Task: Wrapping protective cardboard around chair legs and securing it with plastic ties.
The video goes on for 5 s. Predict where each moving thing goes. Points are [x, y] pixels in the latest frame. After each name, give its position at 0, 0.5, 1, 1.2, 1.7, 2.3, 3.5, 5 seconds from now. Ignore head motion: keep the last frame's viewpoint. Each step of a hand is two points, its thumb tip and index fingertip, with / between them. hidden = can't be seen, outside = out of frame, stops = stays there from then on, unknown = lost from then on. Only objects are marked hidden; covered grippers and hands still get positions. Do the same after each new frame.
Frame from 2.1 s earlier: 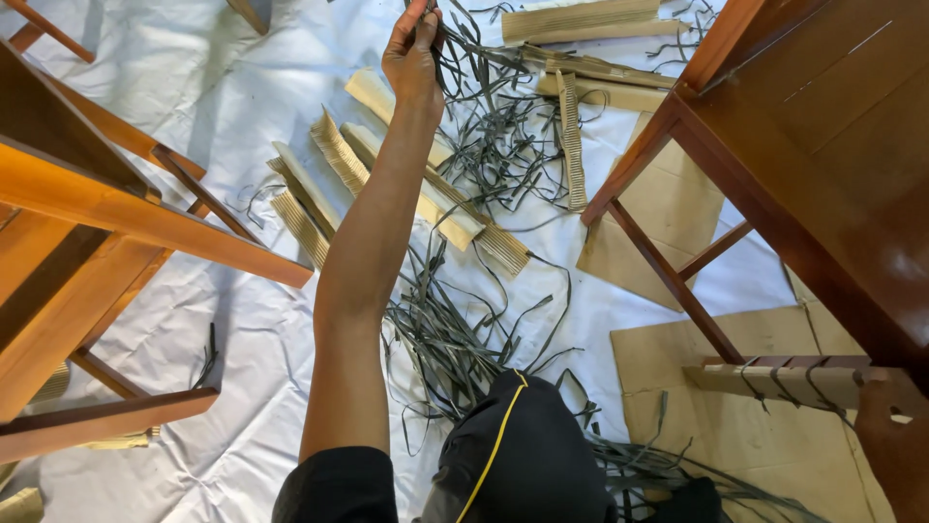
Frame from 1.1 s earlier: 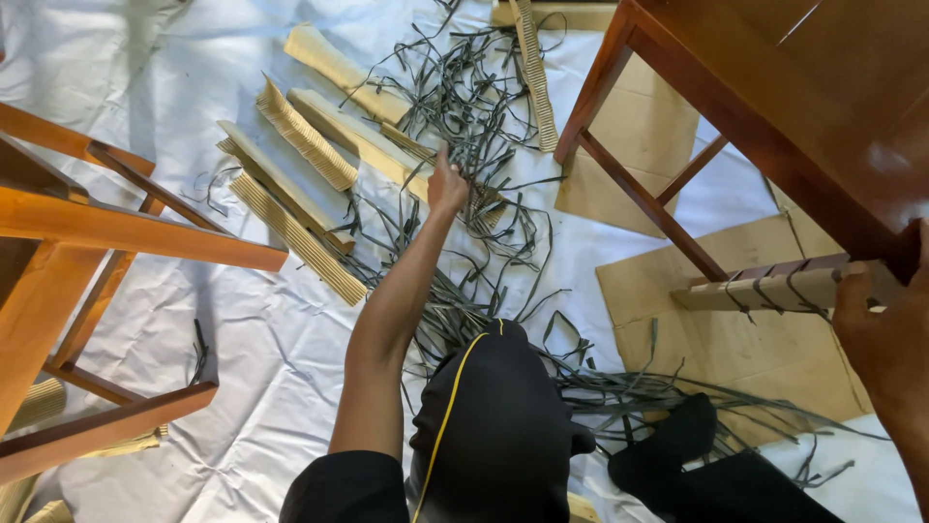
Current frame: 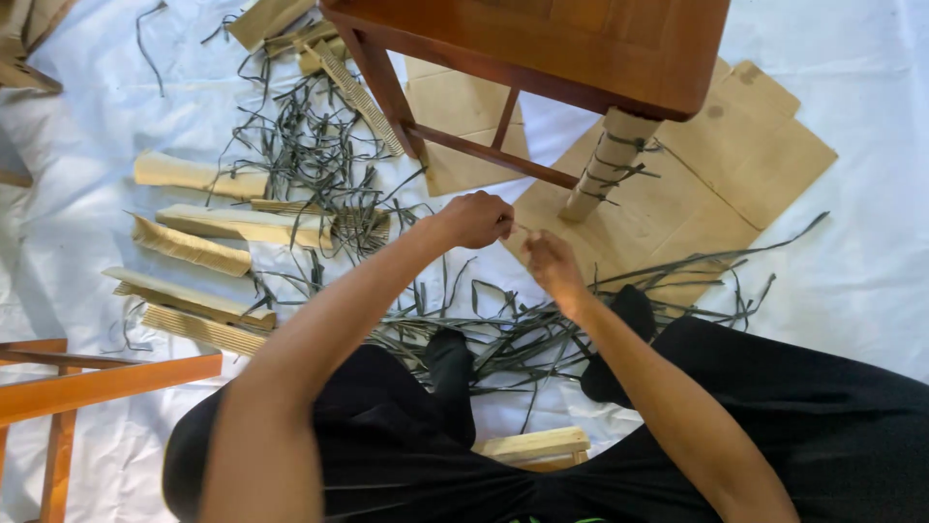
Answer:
dark plastic tie strip: [520, 228] [588, 224] [579, 236] [579, 237] [565, 247] [563, 247] [569, 236] [573, 239]
left hand: [507, 224]/[503, 237] [516, 233]/[529, 210] [565, 220]/[563, 221] [556, 218]/[553, 224] [549, 247]/[550, 246] [553, 260]/[555, 263] [570, 242]/[559, 245] [571, 240]/[564, 236]
right hand: [539, 241]/[533, 248] [648, 235]/[639, 229] [605, 232]/[604, 236] [612, 237]/[610, 244] [585, 257]/[581, 245] [580, 248]/[570, 241] [578, 244]/[572, 247] [582, 240]/[577, 238]

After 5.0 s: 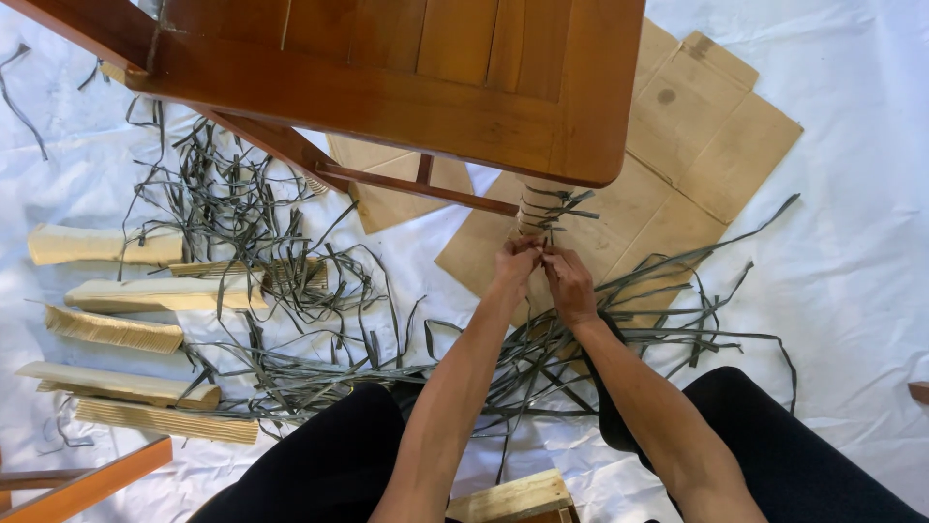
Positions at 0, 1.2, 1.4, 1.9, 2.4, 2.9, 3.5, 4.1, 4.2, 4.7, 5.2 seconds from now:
left hand: [541, 245]/[533, 239] [503, 236]/[500, 240] [503, 237]/[502, 239] [509, 234]/[506, 236] [535, 236]/[533, 233] [541, 229]/[531, 239] [536, 237]/[532, 240] [538, 235]/[532, 245] [538, 235]/[534, 249] [543, 239]/[533, 237] [536, 245]/[528, 242]
right hand: [546, 257]/[541, 255] [590, 221]/[583, 227] [604, 213]/[595, 219] [565, 235]/[562, 240] [563, 224]/[555, 237] [557, 236]/[548, 243] [551, 242]/[543, 250] [556, 240]/[548, 247] stops

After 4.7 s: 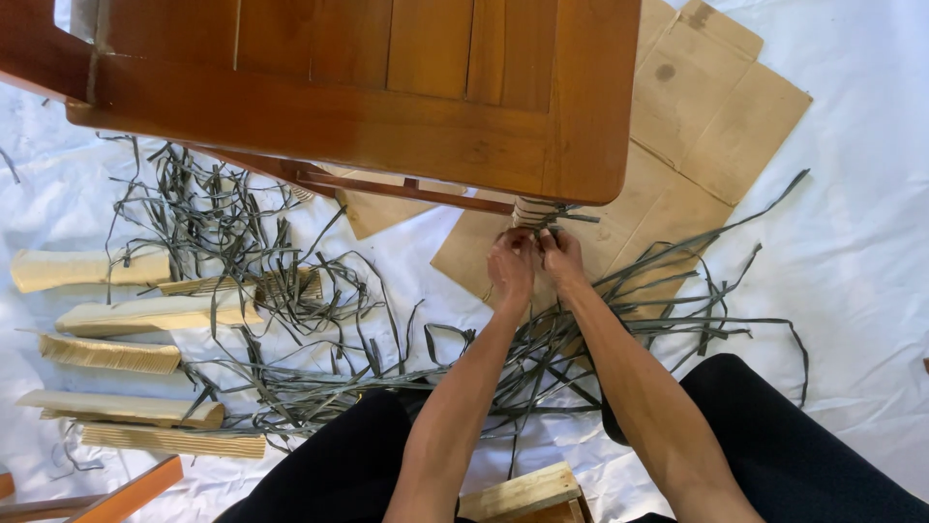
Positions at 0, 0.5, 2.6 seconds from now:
dark plastic tie strip: [534, 234] [538, 236] [590, 185]
glossy brown wooden chair: [369, 84] [369, 84] outside
right hand: [543, 229]/[539, 245] [547, 231]/[545, 239] outside

